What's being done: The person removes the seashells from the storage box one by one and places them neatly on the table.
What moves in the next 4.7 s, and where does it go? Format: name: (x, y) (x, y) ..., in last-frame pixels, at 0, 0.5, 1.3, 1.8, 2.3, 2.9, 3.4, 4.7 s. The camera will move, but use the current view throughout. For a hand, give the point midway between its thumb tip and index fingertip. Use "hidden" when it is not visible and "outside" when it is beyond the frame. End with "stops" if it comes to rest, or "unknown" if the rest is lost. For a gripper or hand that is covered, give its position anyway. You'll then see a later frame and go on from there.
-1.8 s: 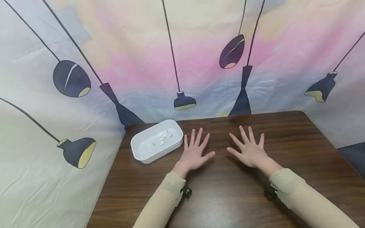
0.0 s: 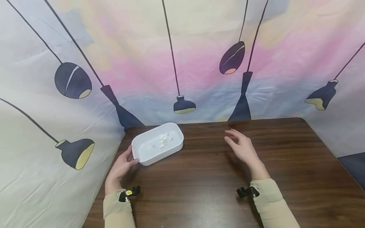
white rectangular storage box: (157, 144) (173, 142) (198, 141) (200, 141) stops
left hand: (130, 152) (145, 148) (169, 143) (172, 143) stops
right hand: (222, 134) (226, 132) (223, 136) (218, 136) (203, 140) (202, 144) (202, 142) (201, 148)

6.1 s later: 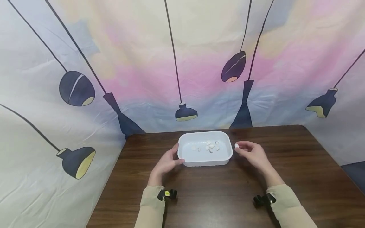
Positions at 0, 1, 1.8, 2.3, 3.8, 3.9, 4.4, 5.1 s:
right hand: (232, 147) (233, 151) (233, 151) (233, 151) (236, 150) (237, 148) (230, 139) (210, 143)

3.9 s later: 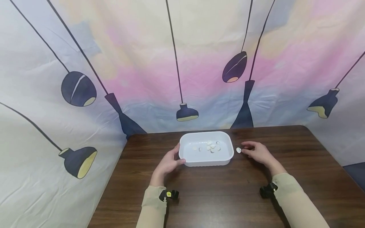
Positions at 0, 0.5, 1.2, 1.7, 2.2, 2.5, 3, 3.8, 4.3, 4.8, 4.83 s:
right hand: (238, 148) (231, 139) (211, 143) (209, 144) (209, 145) (209, 145) (209, 145) (207, 145) stops

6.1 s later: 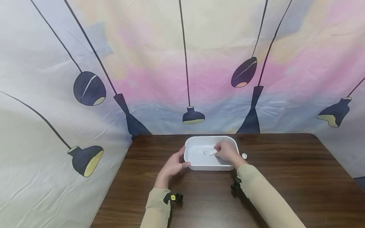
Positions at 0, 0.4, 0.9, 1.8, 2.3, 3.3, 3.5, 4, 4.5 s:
small white seashell: (215, 151) (215, 148) (229, 142) (251, 156) stops
right hand: (211, 153) (211, 148) (225, 143) (247, 157) stops

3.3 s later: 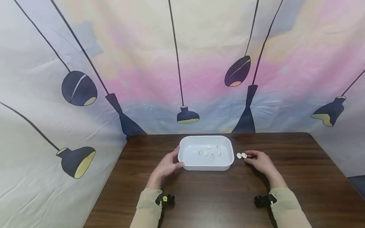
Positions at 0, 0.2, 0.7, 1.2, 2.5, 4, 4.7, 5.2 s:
right hand: (241, 157) (242, 157) (243, 158) (243, 156) (225, 148) (207, 147) stops

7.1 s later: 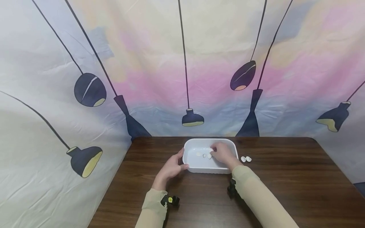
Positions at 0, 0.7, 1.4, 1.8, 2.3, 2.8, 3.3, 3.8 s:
small white seashell: (212, 150) (214, 146) (238, 145) (255, 151) (255, 158) stops
right hand: (207, 152) (209, 147) (234, 146) (251, 153) (252, 160) stops

